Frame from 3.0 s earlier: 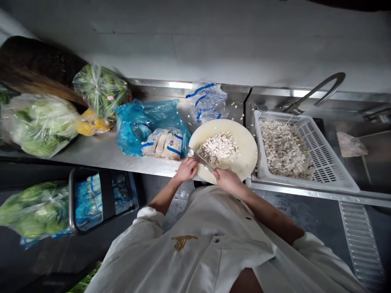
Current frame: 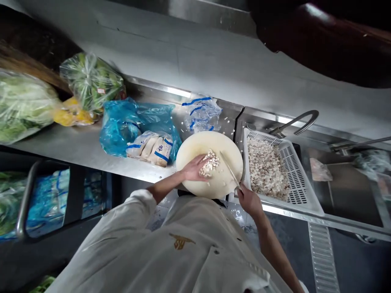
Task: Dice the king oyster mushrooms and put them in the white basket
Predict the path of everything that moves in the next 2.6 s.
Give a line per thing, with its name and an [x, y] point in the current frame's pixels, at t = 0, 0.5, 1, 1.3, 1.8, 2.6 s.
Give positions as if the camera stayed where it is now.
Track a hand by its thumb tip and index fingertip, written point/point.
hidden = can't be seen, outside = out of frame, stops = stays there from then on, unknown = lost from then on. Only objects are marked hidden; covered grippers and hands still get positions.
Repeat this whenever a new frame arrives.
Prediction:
steel cleaver: [231, 172] [229, 177] [254, 190] [308, 203] [239, 180] [217, 176]
pile of diced mushroom: [210, 164] [215, 163] [249, 163] hidden hidden hidden
left hand: [208, 180]/[210, 159] [225, 181]/[226, 166] [254, 170]/[258, 162] [288, 170]/[289, 162] [213, 163]/[213, 150] [219, 153]/[215, 146]
right hand: [236, 191]/[236, 190] [227, 191]/[229, 198] [257, 203]/[254, 202] [301, 221]/[298, 225] [238, 193]/[240, 198] [216, 187]/[217, 186]

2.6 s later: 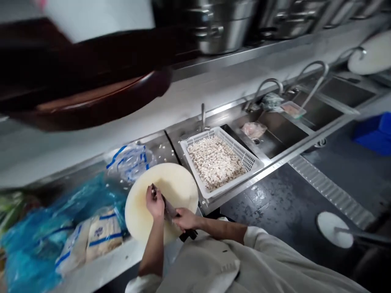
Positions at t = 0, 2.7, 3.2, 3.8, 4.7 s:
steel cleaver: [169, 209] [174, 188] [172, 189] [174, 187] [168, 197]
king oyster mushroom: hidden hidden hidden [102, 239] [157, 200]
right hand: [174, 222]/[175, 219] [184, 199]/[185, 198] [183, 201]/[185, 201] [184, 200]/[186, 199] [181, 206]/[186, 208]

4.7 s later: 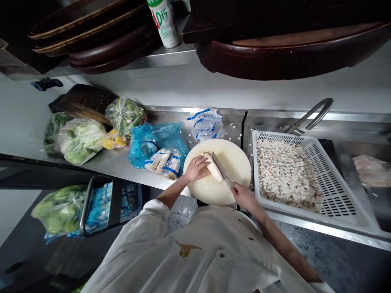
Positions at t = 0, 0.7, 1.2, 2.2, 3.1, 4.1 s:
steel cleaver: [222, 171] [211, 170] [209, 166] [206, 167] [213, 161] [233, 168]
king oyster mushroom: [213, 167] [204, 166] [208, 169] [206, 169] [209, 168] [208, 172]
left hand: [210, 174]/[210, 164] [206, 175]/[206, 168] [204, 175]/[205, 169] [203, 174]/[204, 170] [198, 172]/[204, 168] [199, 170]/[207, 164]
right hand: [230, 186]/[233, 191] [220, 187]/[222, 190] [219, 184]/[222, 187] [216, 184]/[218, 186] [221, 180]/[222, 180] [239, 185]/[238, 186]

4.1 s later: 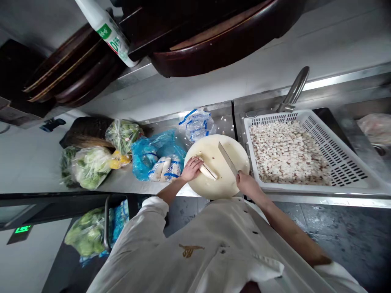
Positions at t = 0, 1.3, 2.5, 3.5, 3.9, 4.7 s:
steel cleaver: [229, 160] [227, 160] [211, 162] [211, 164] [214, 166] [211, 166]
left hand: [198, 169]/[204, 162] [201, 170]/[209, 163] [210, 171]/[213, 164] [207, 168]/[210, 165] [200, 168]/[202, 166] [207, 173]/[208, 166]
right hand: [238, 176]/[238, 177] [236, 176]/[237, 177] [220, 175]/[224, 177] [220, 178]/[224, 180] [223, 181]/[226, 184] [221, 178]/[224, 180]

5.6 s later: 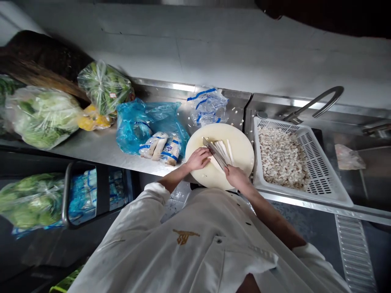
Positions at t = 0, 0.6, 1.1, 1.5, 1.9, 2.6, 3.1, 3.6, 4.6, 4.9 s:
steel cleaver: [216, 155] [215, 156] [227, 151] [250, 154] [230, 163] [235, 150] [235, 146] [227, 147] [221, 145] [217, 145]
left hand: [211, 160]/[213, 157] [209, 159]/[211, 157] [206, 147]/[210, 145] [205, 151]/[206, 153] [219, 149]/[208, 144] [224, 159]/[216, 141] [223, 159]/[216, 142] [221, 158]/[215, 144] [214, 163]/[213, 150] [213, 163]/[213, 153]
right hand: [226, 169]/[228, 172] [225, 170]/[226, 173] [233, 166]/[231, 174] [252, 170]/[250, 173] [240, 181]/[237, 182] [244, 165]/[242, 166] [244, 161]/[244, 165] [238, 160]/[238, 162] [230, 161]/[231, 164] [226, 161]/[227, 164]

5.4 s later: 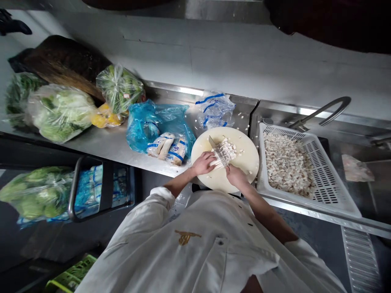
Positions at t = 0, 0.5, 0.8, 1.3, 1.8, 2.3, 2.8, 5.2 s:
steel cleaver: [218, 152] [215, 153] [212, 152] [210, 155] [205, 155] [204, 160] [203, 162] hidden
king oyster mushroom: [223, 153] [223, 154] [222, 153] [223, 153] [221, 155] [221, 155] [221, 155] [237, 149]
left hand: [215, 167]/[217, 160] [215, 169]/[216, 163] [213, 170]/[215, 164] [209, 168]/[211, 164] [206, 171]/[208, 167] [205, 175]/[207, 171] [203, 177]/[205, 173] [257, 154]/[258, 147]
right hand: [228, 168]/[229, 170] [224, 167]/[225, 169] [222, 169]/[224, 171] [219, 170]/[220, 172] [216, 171]/[217, 173] [215, 174]/[216, 176] [212, 176]/[213, 179] unknown

